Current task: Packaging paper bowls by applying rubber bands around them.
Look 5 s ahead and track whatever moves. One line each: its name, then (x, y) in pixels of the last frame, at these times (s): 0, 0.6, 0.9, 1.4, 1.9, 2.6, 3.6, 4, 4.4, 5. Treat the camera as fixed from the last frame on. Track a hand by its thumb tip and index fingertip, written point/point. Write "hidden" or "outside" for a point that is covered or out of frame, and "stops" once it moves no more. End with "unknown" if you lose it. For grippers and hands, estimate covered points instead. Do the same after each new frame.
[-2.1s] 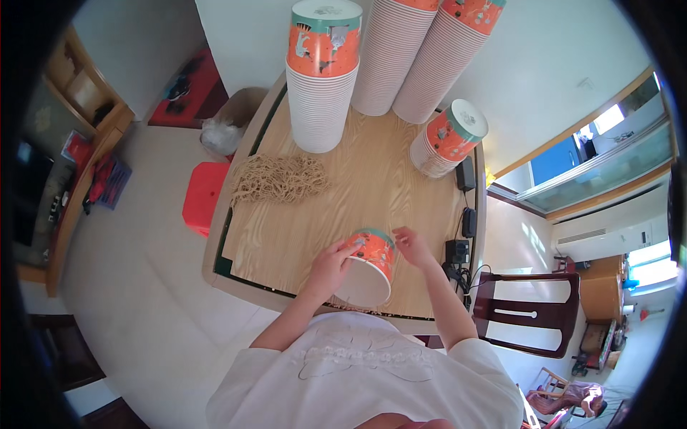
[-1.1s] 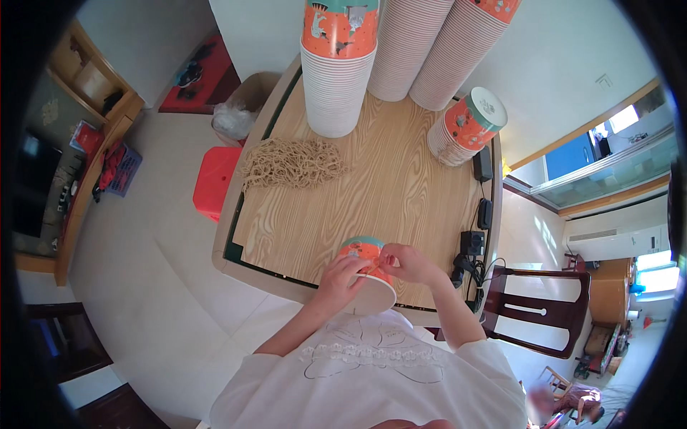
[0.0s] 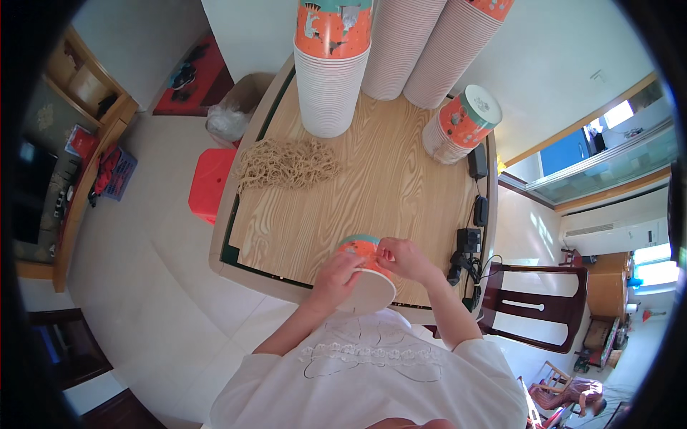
orange and teal paper bowl: (364, 273) (361, 278) (366, 272) (403, 204) (491, 112) (485, 103) (475, 113) stops
left hand: (360, 274)/(364, 265) (318, 264)/(312, 261) (331, 261)/(334, 262) (396, 232)/(376, 194) (466, 143)/(455, 91) (463, 124)/(463, 85) (324, 105)/(320, 95) (290, 53)/(289, 51) (293, 52)/(293, 58) (296, 52)/(294, 57)
right hand: (384, 260)/(386, 255) (386, 236)/(381, 235) (384, 250)/(384, 254) (437, 202)/(428, 195) (521, 135)/(518, 125) (507, 121)/(507, 113) (441, 121)/(444, 107) (373, 50)/(370, 51) stops

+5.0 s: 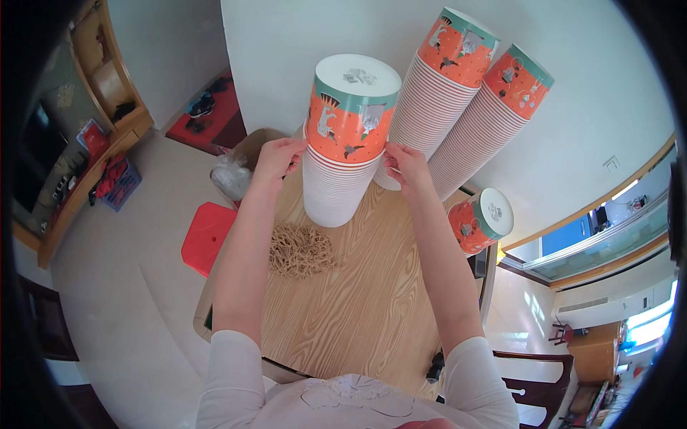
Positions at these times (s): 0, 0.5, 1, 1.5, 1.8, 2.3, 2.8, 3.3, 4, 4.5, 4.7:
orange and teal paper bowl: (352, 109) (355, 87) (400, 83) (359, 344) (345, 362) stops
left hand: (305, 141)/(302, 147) (304, 120)/(302, 127) (310, 112)/(311, 115) (329, 295)/(339, 301) (322, 333)/(329, 326) (330, 339)/(337, 329) (340, 311)/(341, 308) (306, 257)/(308, 255) (340, 251)/(337, 250) (352, 274)/(352, 271) (359, 264)/(357, 263)
right hand: (389, 145)/(387, 149) (396, 126)/(395, 133) (436, 113)/(432, 103) (415, 326)/(416, 329) (415, 337)/(405, 337) (393, 329)/(389, 327) (404, 326)/(397, 326) (400, 327)/(393, 326) (394, 325)/(389, 327) stops

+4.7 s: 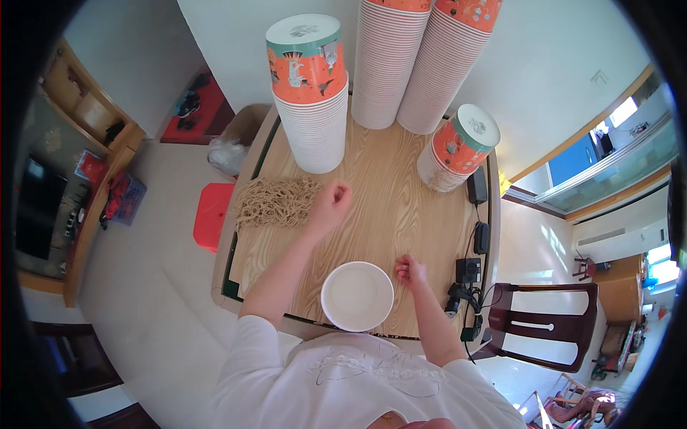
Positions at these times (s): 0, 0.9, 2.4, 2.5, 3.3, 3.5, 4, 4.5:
thin tan band: (341, 196) (357, 260) (350, 286) (358, 282) (372, 277) (382, 274) (385, 267) (385, 267)
left hand: (348, 194)/(347, 194) (329, 274)/(329, 277) (354, 294)/(353, 277) (358, 291)/(356, 282) (368, 284)/(365, 283) (372, 283)/(369, 282) (379, 275)/(375, 275) (381, 273)/(378, 273)
right hand: (406, 257)/(400, 261) (393, 247)/(386, 251) (355, 286)/(357, 290) (363, 284)/(367, 290) (377, 276)/(380, 279) (390, 263)/(389, 268) (397, 261)/(392, 258) (391, 270)/(387, 264)

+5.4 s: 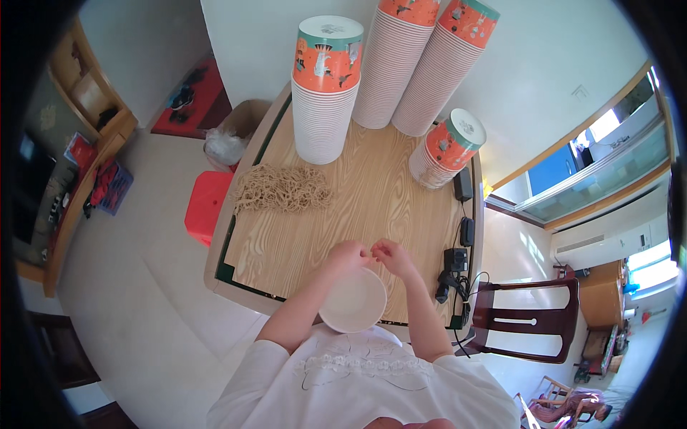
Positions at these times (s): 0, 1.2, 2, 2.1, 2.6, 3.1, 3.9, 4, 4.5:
orange and teal paper bowl: (353, 299) (361, 298) (366, 300) (373, 299) (377, 299) (379, 301) (385, 302) stops
thin tan band: (370, 256) (358, 249) (364, 256) (364, 259) (365, 262) (372, 260) (371, 268) stops
right hand: (376, 252)/(375, 251) (357, 243)/(360, 244) (363, 251)/(365, 251) (363, 253)/(366, 253) (367, 256)/(369, 258) (374, 260)/(375, 262) (378, 268)/(376, 266) stops

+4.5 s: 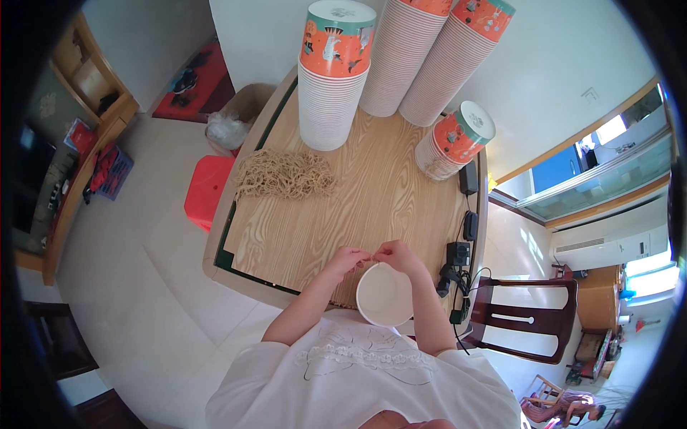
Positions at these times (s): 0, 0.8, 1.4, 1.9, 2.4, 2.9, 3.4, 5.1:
orange and teal paper bowl: (386, 295) (387, 294) (388, 297) (388, 295) (369, 287) stops
thin tan band: (372, 257) (374, 257) (370, 259) (376, 255) (370, 241) (373, 247) stops
left hand: (368, 256)/(370, 257) (368, 256)/(368, 255) (363, 261)/(362, 260) (373, 259)/(375, 255) (367, 238)/(368, 240) (372, 247)/(372, 245) (369, 244)/(369, 246) (372, 240)/(374, 235)
right hand: (379, 258)/(378, 257) (380, 254)/(380, 254) (379, 260)/(373, 247) (378, 260)/(374, 247) (372, 247)/(373, 238) (376, 251)/(377, 243) (379, 240)/(379, 243) (379, 244)/(376, 249)

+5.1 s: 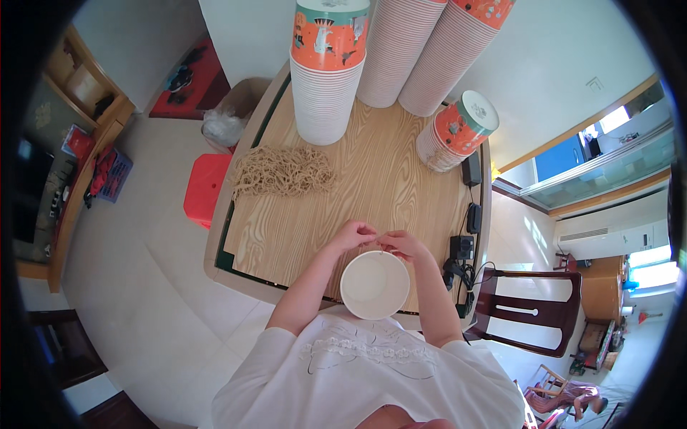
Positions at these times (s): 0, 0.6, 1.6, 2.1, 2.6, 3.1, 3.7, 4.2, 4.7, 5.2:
orange and teal paper bowl: (375, 285) (375, 285) (374, 289) (374, 289) (376, 288) (373, 289) (363, 263) (361, 262) (358, 272) (358, 272)
thin tan band: (379, 240) (379, 240) (377, 248) (379, 250) (379, 248) (382, 251) (395, 245) (375, 252) (364, 245) (362, 257)
left hand: (373, 236)/(376, 230) (373, 237)/(373, 238) (376, 253)/(376, 250) (375, 254)/(375, 251) (377, 250)/(376, 248) (369, 252)/(368, 249) (338, 224)/(342, 219) (332, 254)/(343, 244) (362, 248)/(364, 246) (346, 259)/(340, 258)
right hand: (381, 239)/(378, 244) (381, 241)/(380, 247) (383, 245)/(380, 249) (384, 249)/(382, 253) (380, 248)/(384, 253) (385, 263)/(385, 252) (399, 233)/(402, 230) (389, 245)/(391, 236) (368, 250)/(370, 245) (379, 254)/(378, 253)

